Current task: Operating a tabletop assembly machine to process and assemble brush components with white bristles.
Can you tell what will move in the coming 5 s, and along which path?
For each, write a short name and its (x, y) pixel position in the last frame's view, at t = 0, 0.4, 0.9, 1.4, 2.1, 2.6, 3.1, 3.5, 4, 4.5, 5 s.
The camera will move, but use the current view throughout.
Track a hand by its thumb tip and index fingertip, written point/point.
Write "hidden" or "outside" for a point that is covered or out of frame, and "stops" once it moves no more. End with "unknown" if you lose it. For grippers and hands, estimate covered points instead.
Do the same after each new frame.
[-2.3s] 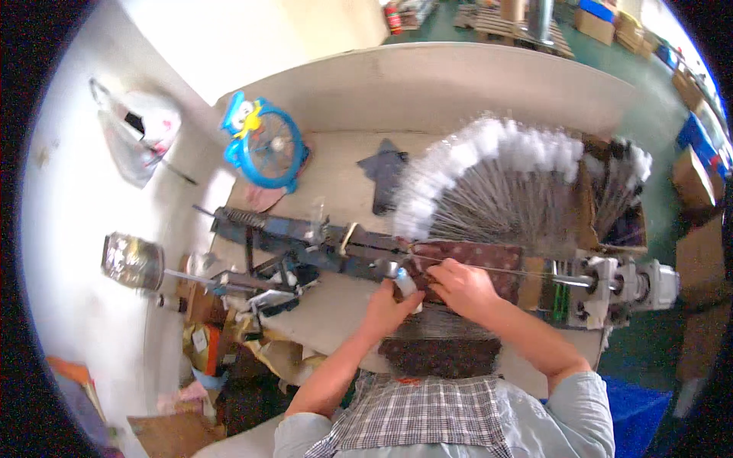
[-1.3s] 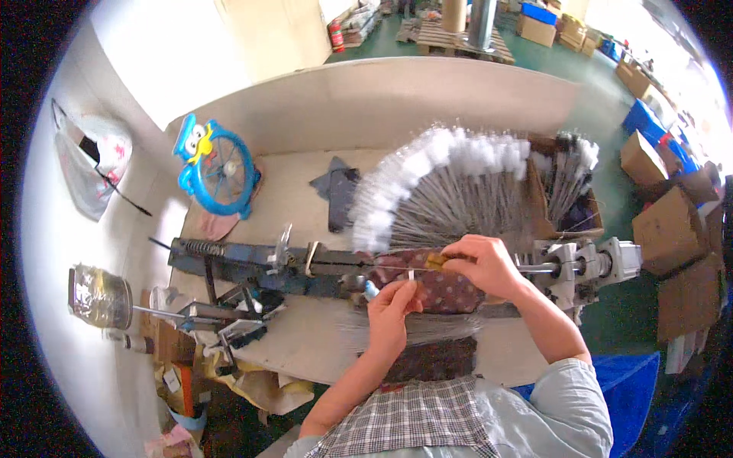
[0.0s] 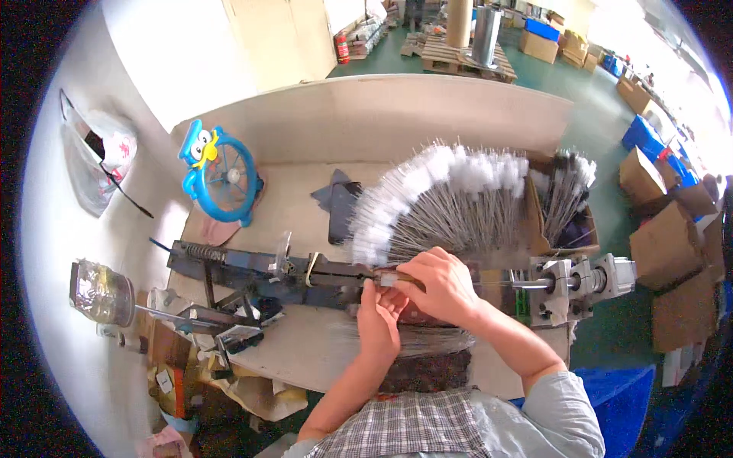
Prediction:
small yellow bristle clamp: (407, 278) (390, 272) (388, 274) (387, 276) (394, 278) (400, 292) stops
white lever handle: (380, 311) (380, 311) (380, 311) (380, 311) (380, 311) (380, 311) (380, 311) (380, 311) (394, 308) (329, 307) (329, 307)
wire brush with white bristles: (387, 279) (382, 281) (381, 280) (386, 281) (390, 282) (396, 281) (416, 282) (416, 282) (416, 282) (433, 290) hidden
thin metal wire stem: hidden hidden hidden hidden hidden hidden hidden hidden hidden (515, 190) (478, 271)
small tuft of white bristles: (387, 279) (389, 280) (386, 281) (387, 284) (393, 284) (408, 281) (408, 281) (408, 281) (408, 281) (421, 292) hidden
left hand: (365, 282)/(389, 278) (380, 286)/(385, 282) (386, 288)/(384, 286) (388, 289)/(387, 285) (382, 287)/(387, 282) (355, 295)/(383, 285) (225, 359)/(235, 356) (223, 363)/(225, 355) (409, 305)/(417, 310) (447, 338)/(453, 344) (458, 261)/(458, 259)
right hand: (401, 287)/(403, 274) (399, 294)/(396, 277) (403, 295)/(396, 279) (406, 294)/(402, 277) (417, 293)/(415, 279) (437, 299)/(434, 290) (464, 336)/(462, 334) (481, 330)/(478, 326) (480, 332)/(473, 323) (542, 274)/(535, 264) (496, 276)/(493, 273)

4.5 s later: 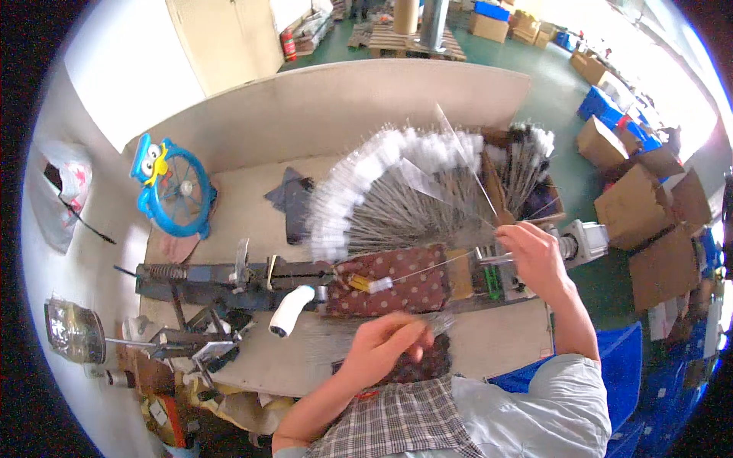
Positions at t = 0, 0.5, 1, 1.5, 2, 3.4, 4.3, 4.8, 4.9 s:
small yellow bristle clamp: (360, 282) (360, 282) (358, 284) (357, 285) (356, 287) (393, 267) (390, 292) (394, 286) (391, 285)
white lever handle: (291, 310) (291, 310) (291, 310) (348, 311) (339, 304) (341, 310) stops
thin metal wire stem: (470, 167) (441, 253) (429, 269) (421, 268) (389, 271) stops
left hand: (417, 327)/(425, 332) (419, 246)/(418, 244) (346, 326)/(344, 319) (346, 304)/(342, 317) (352, 303)/(349, 309) (296, 329)/(302, 328) (246, 403)/(250, 411) (249, 333)/(256, 337) (246, 330)/(258, 334)
right hand: (508, 249)/(499, 240) (460, 257)/(456, 254) (348, 286)/(352, 281) (346, 280)/(348, 276) (379, 307)/(375, 302) (409, 271)/(406, 258) (400, 292)/(398, 281) (399, 286)/(400, 277) (399, 286)/(401, 277)

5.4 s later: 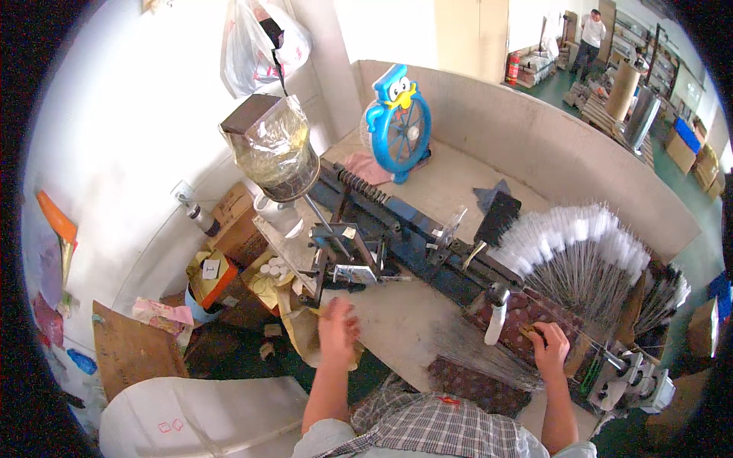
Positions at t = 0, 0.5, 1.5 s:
small yellow bristle clamp: (527, 331) (526, 334) (555, 322)
left hand: (341, 302)/(341, 302) (331, 292)/(340, 301) (498, 325)/(499, 330)
right hand: (533, 335)/(537, 328) (530, 336)/(537, 330) (565, 330)/(567, 316)

